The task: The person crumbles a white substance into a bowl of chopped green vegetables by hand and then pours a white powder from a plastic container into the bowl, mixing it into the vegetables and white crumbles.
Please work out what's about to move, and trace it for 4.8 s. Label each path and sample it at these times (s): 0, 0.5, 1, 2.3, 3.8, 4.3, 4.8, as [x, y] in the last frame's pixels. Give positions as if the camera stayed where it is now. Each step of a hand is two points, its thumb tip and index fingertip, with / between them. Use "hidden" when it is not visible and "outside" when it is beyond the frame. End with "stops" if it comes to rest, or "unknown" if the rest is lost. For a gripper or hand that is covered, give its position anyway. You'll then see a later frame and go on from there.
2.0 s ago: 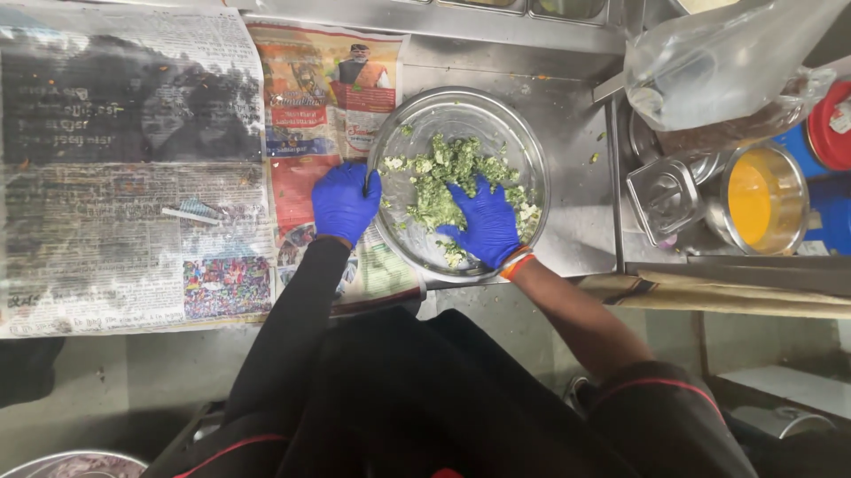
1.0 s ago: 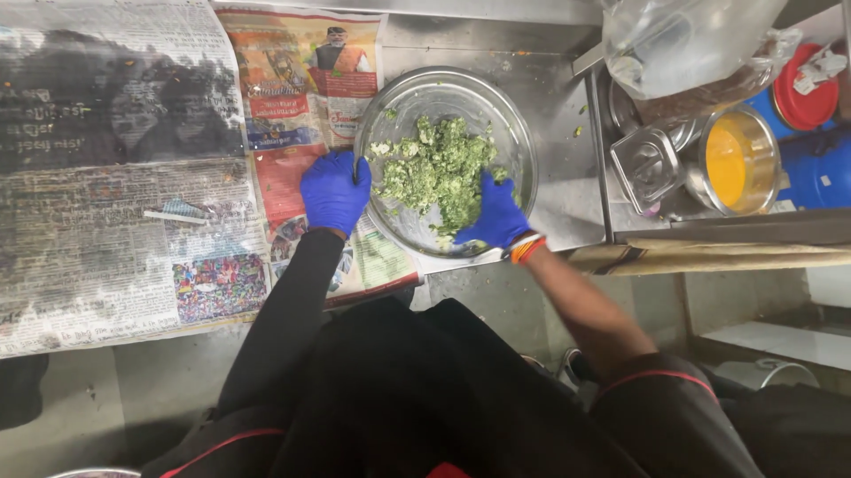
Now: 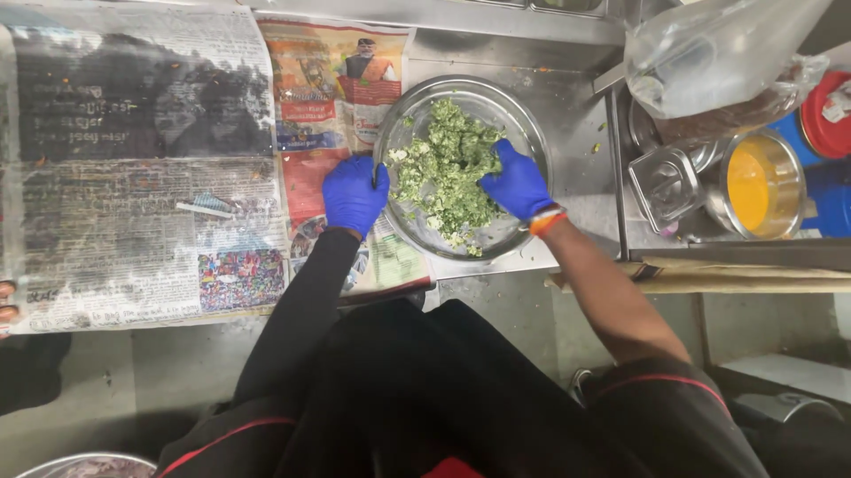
chopped green vegetable and white crumble mixture: [449, 173] [457, 158] [446, 170] [455, 176] [457, 179] [480, 188] [473, 171]
right hand: [481, 181]/[490, 146] [446, 209]/[441, 185] [473, 185]/[468, 146] [475, 181]/[479, 151] [475, 183]/[475, 150] [421, 166]/[420, 144] [430, 222]/[423, 171]

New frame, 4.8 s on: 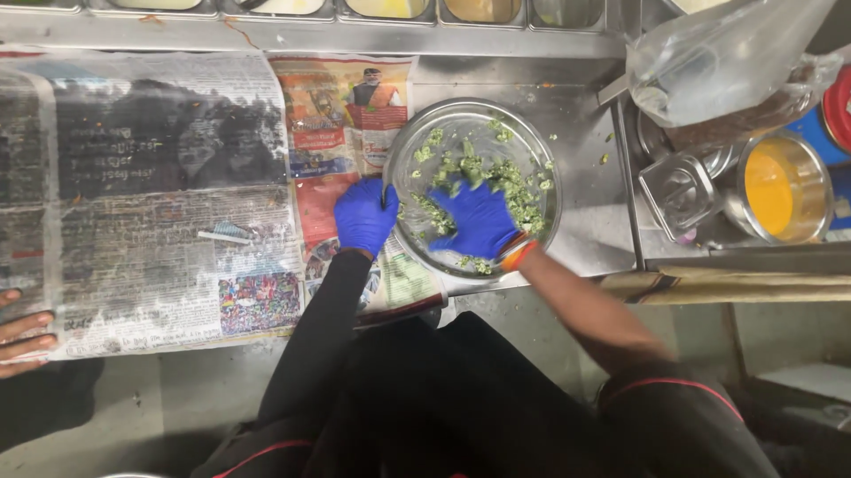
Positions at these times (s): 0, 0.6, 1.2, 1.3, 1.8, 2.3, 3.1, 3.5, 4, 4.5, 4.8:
chopped green vegetable and white crumble mixture: [481, 189] [467, 195] [469, 193] [469, 194] [472, 194] [461, 179] [459, 183] [470, 178] [480, 171] [460, 172] [479, 176]
right hand: [440, 240]/[432, 191] [483, 194]/[497, 164] [477, 198]/[476, 175] [490, 193]/[492, 164] [496, 250]/[521, 181] [468, 206]/[494, 168] [479, 232]/[490, 177] [444, 244]/[440, 225] [436, 211]/[441, 156] [474, 194]/[481, 162] [487, 205]/[480, 182]

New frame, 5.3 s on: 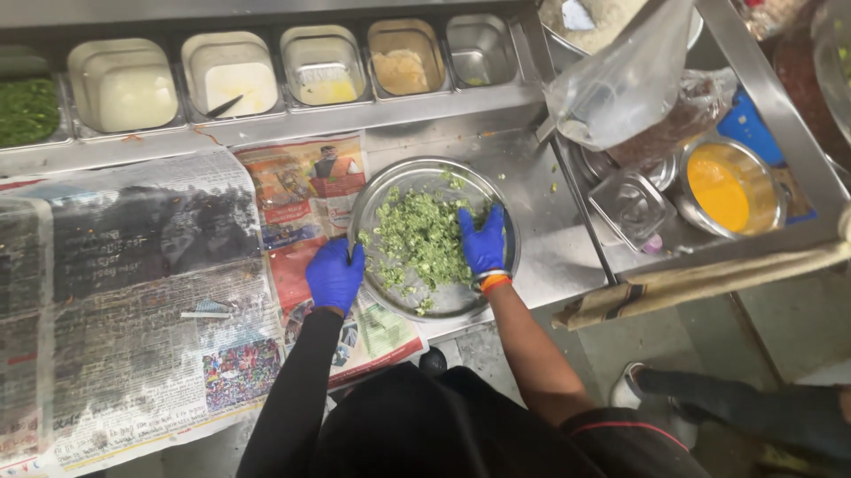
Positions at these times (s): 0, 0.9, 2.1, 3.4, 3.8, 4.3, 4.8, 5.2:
chopped green vegetable and white crumble mixture: [423, 235] [421, 225] [427, 235] [417, 224] [415, 233] [417, 244] [437, 213] [435, 224]
right hand: [464, 215]/[496, 204] [417, 303]/[396, 288] [437, 234]/[436, 211] [406, 277]/[406, 249] [442, 239]/[443, 209] [390, 198]/[408, 168] [411, 249]/[413, 234] [421, 236]/[416, 213]

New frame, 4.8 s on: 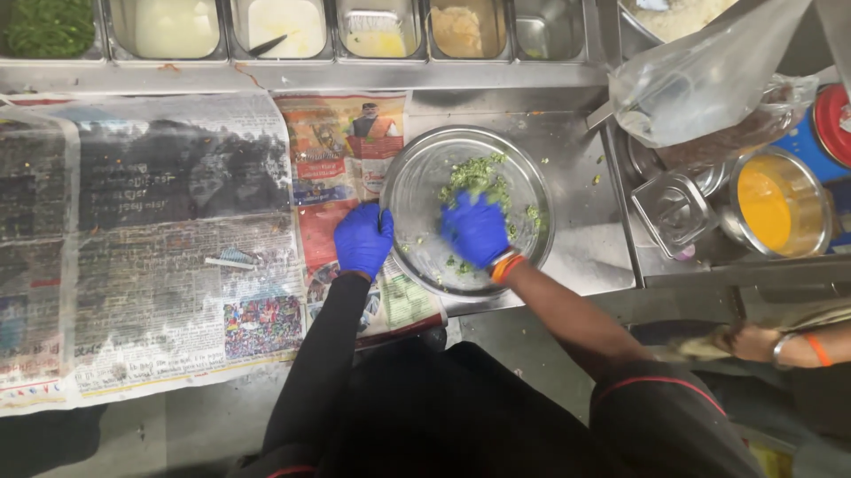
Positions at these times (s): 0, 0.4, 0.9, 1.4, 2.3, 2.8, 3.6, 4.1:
chopped green vegetable and white crumble mixture: [476, 194] [471, 205] [467, 218] [462, 221] [483, 229] [465, 227] [461, 231] [445, 219]
right hand: [445, 228]/[447, 212] [454, 215]/[452, 190] [460, 249]/[475, 200] [473, 228]/[475, 201] [415, 244]/[406, 219] [449, 237]/[445, 212] [478, 289]/[499, 222] [428, 233]/[438, 180]

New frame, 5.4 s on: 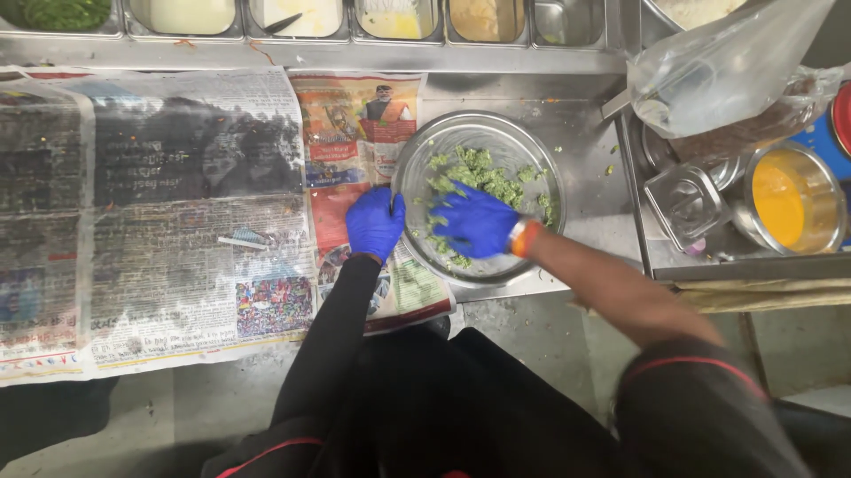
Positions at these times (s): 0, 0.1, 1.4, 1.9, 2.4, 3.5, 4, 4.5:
chopped green vegetable and white crumble mixture: [476, 193] [476, 196] [471, 196] [494, 197] [493, 201] [507, 208] [491, 210] [472, 212]
right hand: [452, 246]/[433, 230] [464, 265]/[437, 245] [495, 216]/[496, 180] [418, 194]/[423, 160] [454, 211]/[461, 185] [419, 222]/[417, 206] [458, 233]/[450, 200] [496, 222]/[494, 188]

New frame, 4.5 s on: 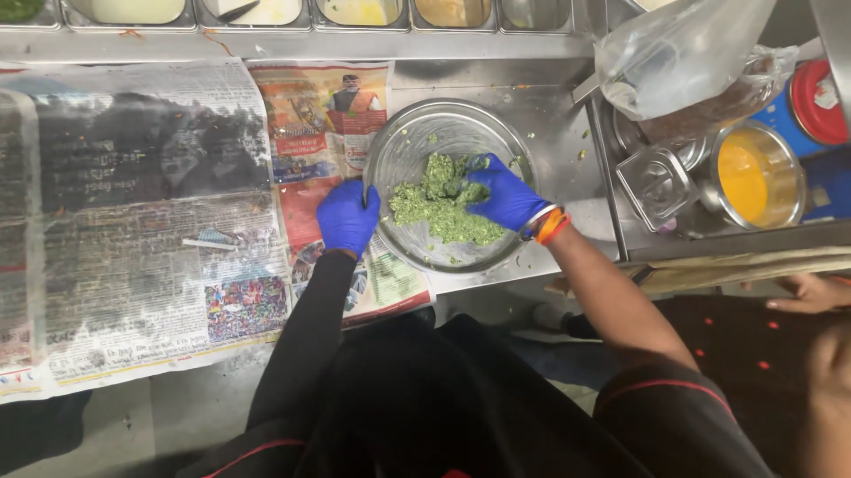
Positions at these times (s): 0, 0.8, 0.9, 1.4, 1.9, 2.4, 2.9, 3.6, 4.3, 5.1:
round steel mixing bowl: [449, 186] [447, 188] [449, 187] [446, 189] [460, 187] [283, 257] [230, 248] [177, 263] [171, 274] [157, 262]
chopped green vegetable and white crumble mixture: [444, 203] [440, 184] [439, 180] [430, 192] [457, 175] [254, 261] [181, 265] [196, 270] [202, 262] [190, 240]
left hand: [374, 188]/[363, 198] [373, 193]/[362, 199] [374, 193]/[362, 200] [370, 190]/[361, 195] [377, 195]/[370, 193] [190, 287]/[172, 281] [117, 284]/[108, 291] [58, 268]/[56, 253] [78, 267]/[78, 258] [64, 263]/[63, 251]
right hand: [468, 212]/[464, 178] [403, 213]/[420, 163] [405, 210]/[419, 173] [459, 200]/[461, 170] [141, 50]/[171, 47] [303, 267]/[294, 245] [208, 270]/[221, 262] [176, 187]/[216, 163] [127, 285]/[130, 254] [181, 234]/[210, 197]

